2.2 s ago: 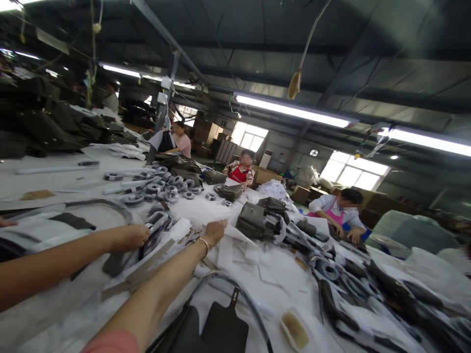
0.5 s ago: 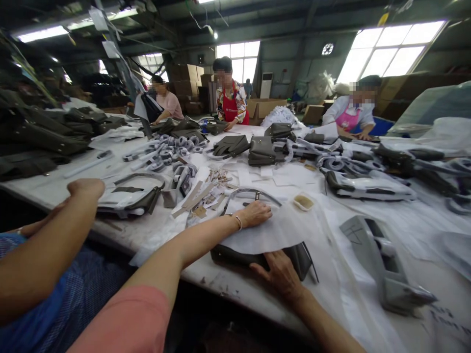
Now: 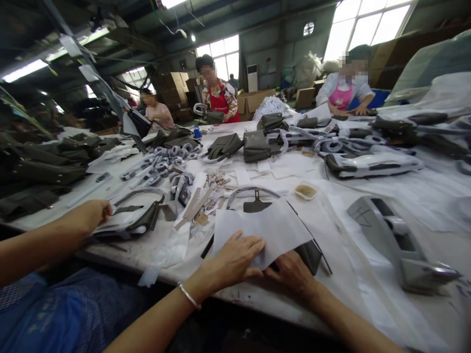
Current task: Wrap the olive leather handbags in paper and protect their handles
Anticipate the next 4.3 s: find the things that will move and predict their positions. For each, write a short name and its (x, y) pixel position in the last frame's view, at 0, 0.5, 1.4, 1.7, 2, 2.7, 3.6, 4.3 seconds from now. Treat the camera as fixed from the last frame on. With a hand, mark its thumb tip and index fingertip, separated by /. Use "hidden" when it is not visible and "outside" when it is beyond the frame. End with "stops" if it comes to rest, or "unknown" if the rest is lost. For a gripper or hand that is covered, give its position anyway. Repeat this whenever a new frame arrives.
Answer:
left hand: (263, 282)/(266, 246) (260, 242)/(266, 236) (252, 257)/(263, 245) (253, 259)/(263, 249) (267, 268)/(263, 253) (267, 271)/(263, 257) (268, 274)/(261, 254) (263, 253)/(258, 251)
right hand: (264, 264)/(264, 253) (263, 266)/(263, 254) (266, 241)/(260, 240) (265, 240)/(259, 239) (268, 249)/(259, 244) (263, 248)/(261, 252) (263, 246)/(261, 250) (266, 250)/(260, 249)

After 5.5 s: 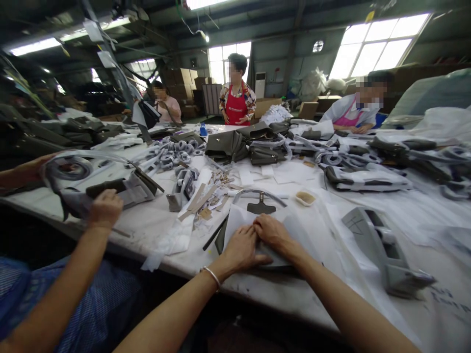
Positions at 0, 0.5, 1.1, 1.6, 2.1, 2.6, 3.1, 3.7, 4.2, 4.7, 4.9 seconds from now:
left hand: (270, 263)/(263, 231) (263, 227)/(264, 227) (257, 225)/(258, 224) (259, 221)/(255, 223) (252, 217)/(250, 208) (248, 219)/(251, 211) (248, 219)/(256, 219) (256, 231)/(263, 241) (261, 254)/(271, 247) (262, 266)/(269, 250) (264, 265)/(269, 249)
right hand: (259, 222)/(254, 224) (267, 227)/(264, 229) (266, 221)/(267, 226) (267, 221)/(271, 227) (267, 218)/(271, 217) (275, 212)/(275, 208) (265, 225)/(273, 231) (264, 228)/(266, 225) stops

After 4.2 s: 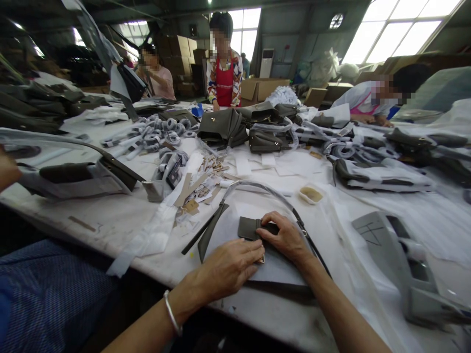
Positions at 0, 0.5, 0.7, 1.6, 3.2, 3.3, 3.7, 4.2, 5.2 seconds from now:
olive leather handbag: (258, 255) (255, 255) (256, 255) (256, 256) (257, 235) stops
left hand: (254, 266)/(267, 258) (254, 280)/(265, 260) (257, 279)/(265, 258) (259, 282)/(263, 265) (238, 213)/(232, 216) (236, 211)/(232, 214) (251, 268)/(253, 236) (237, 251)/(246, 238) (242, 177)/(242, 171)
right hand: (260, 229)/(263, 227) (259, 229)/(263, 226) (260, 228)/(263, 226) (259, 251)/(255, 255) (284, 267)/(258, 236) (285, 267)/(258, 234) (281, 262)/(258, 232) (289, 255)/(257, 236) unknown

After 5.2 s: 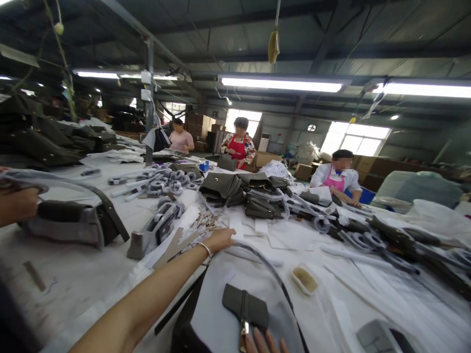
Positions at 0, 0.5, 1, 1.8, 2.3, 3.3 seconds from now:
white rectangular foam pad: (239, 232) (242, 229) (246, 219) (250, 322) (250, 335) (241, 338)
left hand: (236, 243)/(236, 236) (242, 229)/(238, 225) (241, 228)/(241, 226) (235, 307)/(245, 312) (236, 313)/(233, 322) outside/(259, 352)

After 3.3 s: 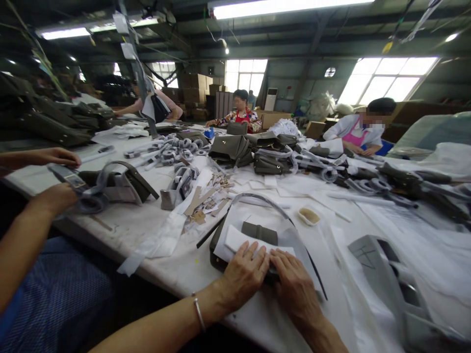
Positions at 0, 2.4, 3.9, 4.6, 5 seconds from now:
olive leather handbag: (258, 255) (261, 253) (256, 246) (250, 245) (247, 245)
white rectangular foam pad: (256, 248) (262, 249) (256, 248) (249, 241) (247, 241)
left hand: (262, 268)/(269, 255) (267, 276)/(264, 257) (272, 276)/(277, 259) (265, 270)/(273, 256) (262, 270)/(271, 261)

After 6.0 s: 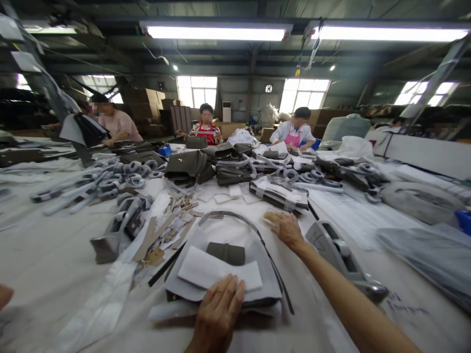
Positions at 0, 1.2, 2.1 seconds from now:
white rectangular foam pad: (221, 273) (219, 272) (211, 274)
long translucent paper strip: (335, 304) outside (256, 305)
right hand: (274, 227)/(270, 222) (310, 259)/(310, 260) (244, 237)/(241, 237)

